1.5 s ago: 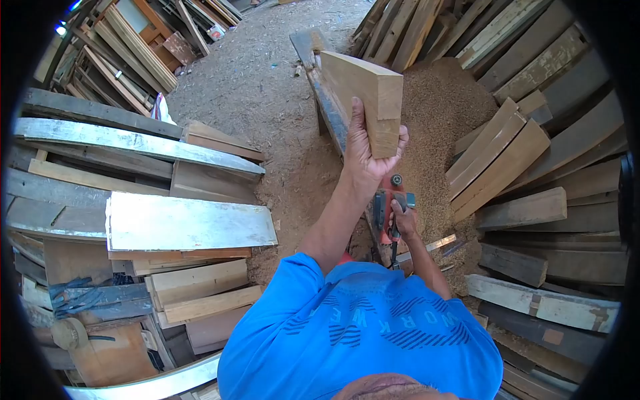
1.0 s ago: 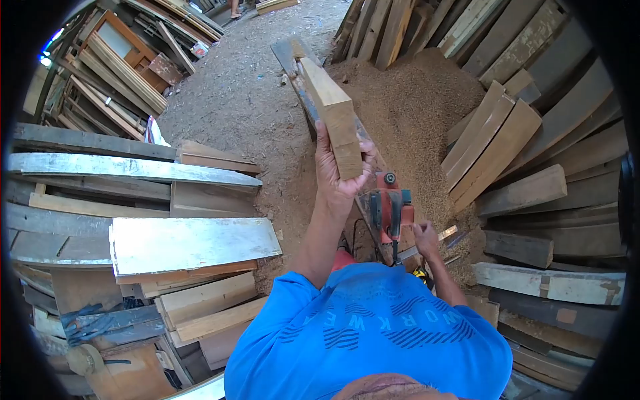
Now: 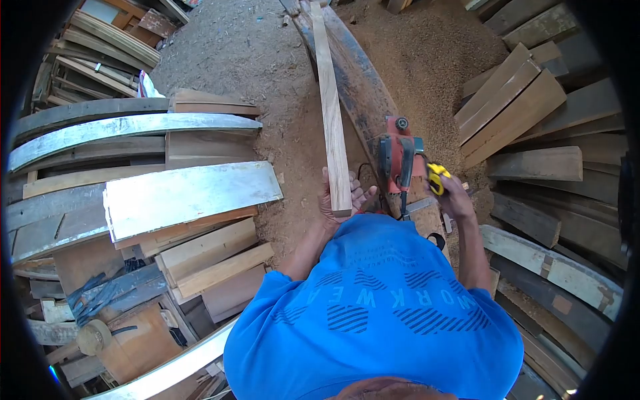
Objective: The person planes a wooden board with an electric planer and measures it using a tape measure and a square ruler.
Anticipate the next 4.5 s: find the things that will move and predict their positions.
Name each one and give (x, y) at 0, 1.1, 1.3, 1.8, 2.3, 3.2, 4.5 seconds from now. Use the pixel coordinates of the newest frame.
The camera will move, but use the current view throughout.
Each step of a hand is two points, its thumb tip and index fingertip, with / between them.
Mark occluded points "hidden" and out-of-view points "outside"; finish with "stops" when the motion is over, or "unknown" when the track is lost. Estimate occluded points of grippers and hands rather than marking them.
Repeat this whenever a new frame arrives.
light wooden board: (331, 110) (325, 111) (331, 110) (330, 114) (328, 103) (341, 48) (331, 64)
yellow tape measure: (437, 178) (422, 176) (386, 165) (391, 161) (412, 147) hidden hidden
left hand: (323, 170)/(348, 178) (316, 174)/(342, 177) (320, 174)/(348, 181) (318, 173)/(347, 173) (319, 163)/(350, 161) (324, 83)/(351, 67) (364, 133)/(345, 121)
right hand: (441, 177)/(429, 173) (422, 187)/(415, 168) (388, 176)/(387, 153) (391, 176)/(388, 151) (414, 155)/(411, 129) (429, 217)/(438, 213) (357, 162)/(368, 153)

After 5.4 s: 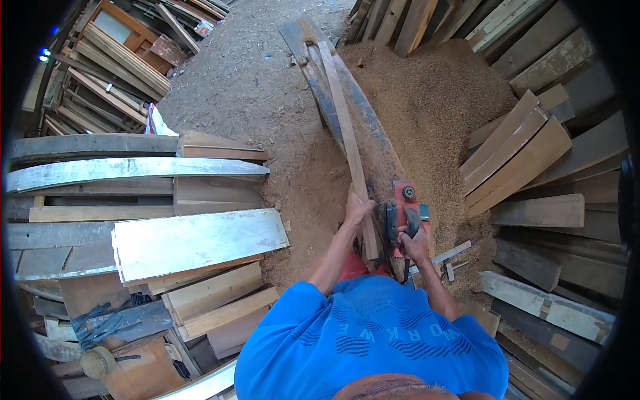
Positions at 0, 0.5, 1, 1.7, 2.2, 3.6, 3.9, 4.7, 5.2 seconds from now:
light wooden board: (348, 135) (352, 135) (355, 139) (344, 113) (348, 122) (347, 117) (327, 80) (334, 93) (340, 94)
red electric planer: (405, 218) (423, 218) (411, 206) (368, 164) (370, 175) (383, 208) (351, 131) (307, 41) (357, 134)
left hand: (372, 202)/(358, 184) (380, 192)/(365, 174) (363, 199)/(354, 173) (384, 212)/(374, 192) (383, 215)/(373, 191) (380, 258)/(389, 245) (354, 198)/(352, 199) (362, 142)/(349, 140) (381, 225)/(384, 222)
right hand: (400, 232)/(404, 227) (420, 234)/(422, 226) (418, 214)/(414, 217) (369, 160)/(371, 167) (370, 174)/(371, 186) (383, 220)/(385, 224) (349, 127)/(352, 138) (303, 24)/(305, 33) (358, 125)/(363, 140)

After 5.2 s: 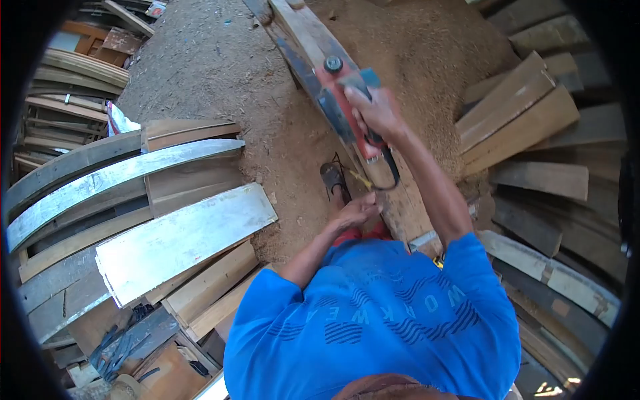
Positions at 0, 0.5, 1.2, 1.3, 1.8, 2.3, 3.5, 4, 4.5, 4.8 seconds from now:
light wooden board: (318, 52) (342, 103) (338, 100) (331, 88) (320, 62) (352, 118) (341, 112) (312, 50) (297, 34) (312, 57)
red electric planer: (348, 103) (387, 197) (291, 23) (280, 10) outside (315, 44) (296, 30) outside (313, 4) (408, 87)
left hand: (381, 205)/(383, 198) (398, 261)/(402, 256) (334, 128)/(325, 128) (339, 113)/(323, 113) (358, 104)/(326, 96) (370, 151)/(357, 137) (342, 145)/(333, 140) (351, 92)/(320, 84) (353, 87)/(328, 78) (355, 178)/(352, 173)
right hand: (349, 91)/(355, 110) (390, 210)/(392, 210) (282, 8)/(293, 24) outside/(281, 11) outside (308, 26)/(317, 41) (289, 15)/(299, 34) outside outside (411, 65)/(410, 81)

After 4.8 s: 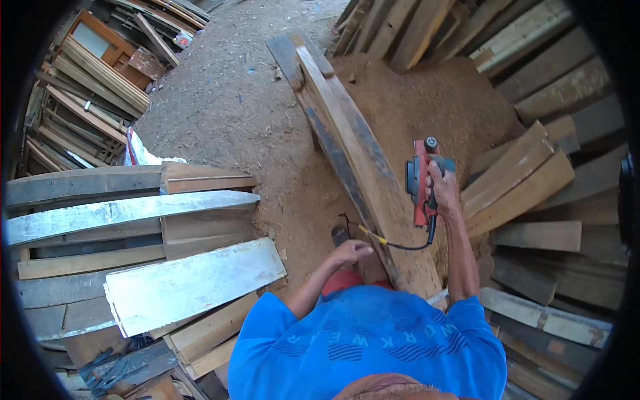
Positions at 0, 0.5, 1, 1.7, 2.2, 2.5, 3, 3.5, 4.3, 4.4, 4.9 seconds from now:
light wooden board: (348, 145) (356, 173) (349, 174) (358, 194) (406, 204) (398, 186) (352, 208) (352, 214) (524, 172) (522, 165) (384, 142)
red electric planer: (428, 180) (423, 257) (416, 256) (414, 256) (415, 259) (414, 263) (415, 260) (413, 257) (422, 301) stops
left hand: (372, 252)/(368, 245) (390, 235)/(369, 212) (380, 243)/(360, 224) (363, 243)/(363, 238) (392, 245)/(436, 233) (389, 238)/(434, 232) (380, 266)/(385, 261) (380, 263)/(386, 261) (356, 223)/(324, 193) (352, 216)/(321, 184) (383, 243)/(378, 217)
right hand: (433, 161)/(430, 173) (427, 258)/(424, 258) (416, 260)/(415, 268) (416, 260)/(415, 270) (416, 262)/(415, 273) (415, 262)/(415, 272) (414, 262)/(414, 269) (414, 262)/(424, 258) (523, 213)/(524, 186) (545, 216)/(542, 173) (449, 161)/(445, 132)

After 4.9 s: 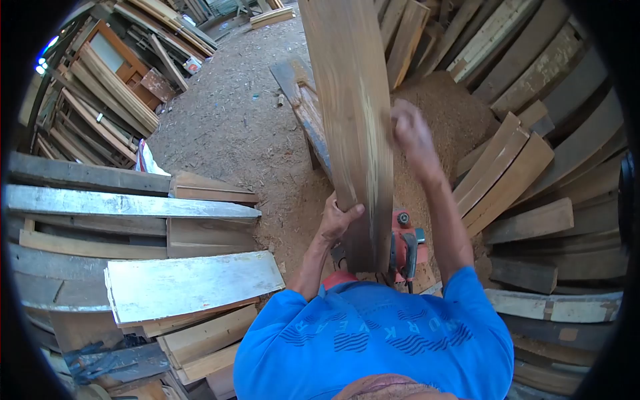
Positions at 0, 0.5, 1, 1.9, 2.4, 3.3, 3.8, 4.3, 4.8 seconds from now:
light wooden board: (355, 120) (344, 190) (354, 177) (342, 202) (339, 167) (353, 186) (363, 212) (350, 177) (335, 147)
red electric planer: (405, 245) (405, 245) (405, 245) (406, 254) (403, 243) (390, 258) (343, 159) (376, 232) (359, 197)
left hand: (364, 208)/(359, 189) (340, 198)/(350, 198) (315, 192)/(340, 178) (357, 261)/(348, 238) (369, 224)/(351, 206) (376, 248)/(372, 236) (371, 256)/(360, 233) (376, 250)/(369, 237) (374, 249)/(369, 240)
right hand: (399, 119)/(398, 105) (374, 230)/(372, 236) (416, 175)/(374, 178) (415, 252)/(422, 242) (401, 248)/(403, 248) (394, 270)/(393, 274) (334, 143)/(340, 159) (375, 238)/(377, 245) (358, 195)/(361, 203)

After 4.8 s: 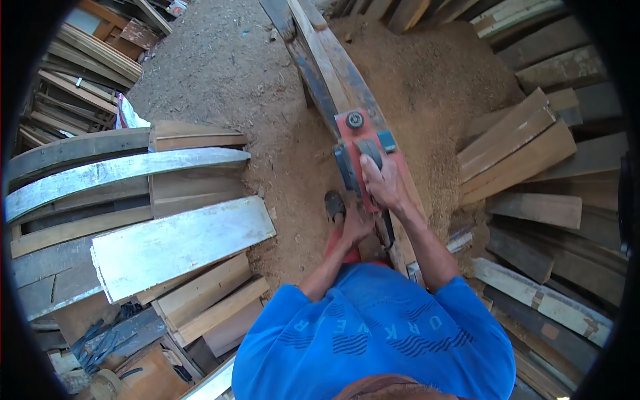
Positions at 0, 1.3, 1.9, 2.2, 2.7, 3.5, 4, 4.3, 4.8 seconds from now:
light wooden board: (336, 92) (356, 141) (308, 35) (320, 64) (309, 40) (348, 121) (344, 106) (345, 133) (378, 169)
red electric planer: (364, 158) (390, 232) (323, 69) (292, 11) (320, 65) (317, 47) (429, 209) (418, 232) (415, 239)
left hand: (374, 213)/(370, 202) (361, 267)/(355, 254) (351, 165)/(353, 162) (357, 144)/(347, 134) (366, 185)/(358, 177) (322, 200)/(318, 196) (375, 170)/(351, 156) (360, 197)/(352, 173) (321, 174)/(364, 154)
right hand: (363, 155)/(365, 164) (391, 245)/(389, 241) (325, 66)/(329, 82) (295, 3)/(301, 19) (328, 72)/(334, 89) (320, 30)/(321, 46) (426, 196)/(420, 203) (416, 220)/(412, 230) (412, 223)/(409, 231)

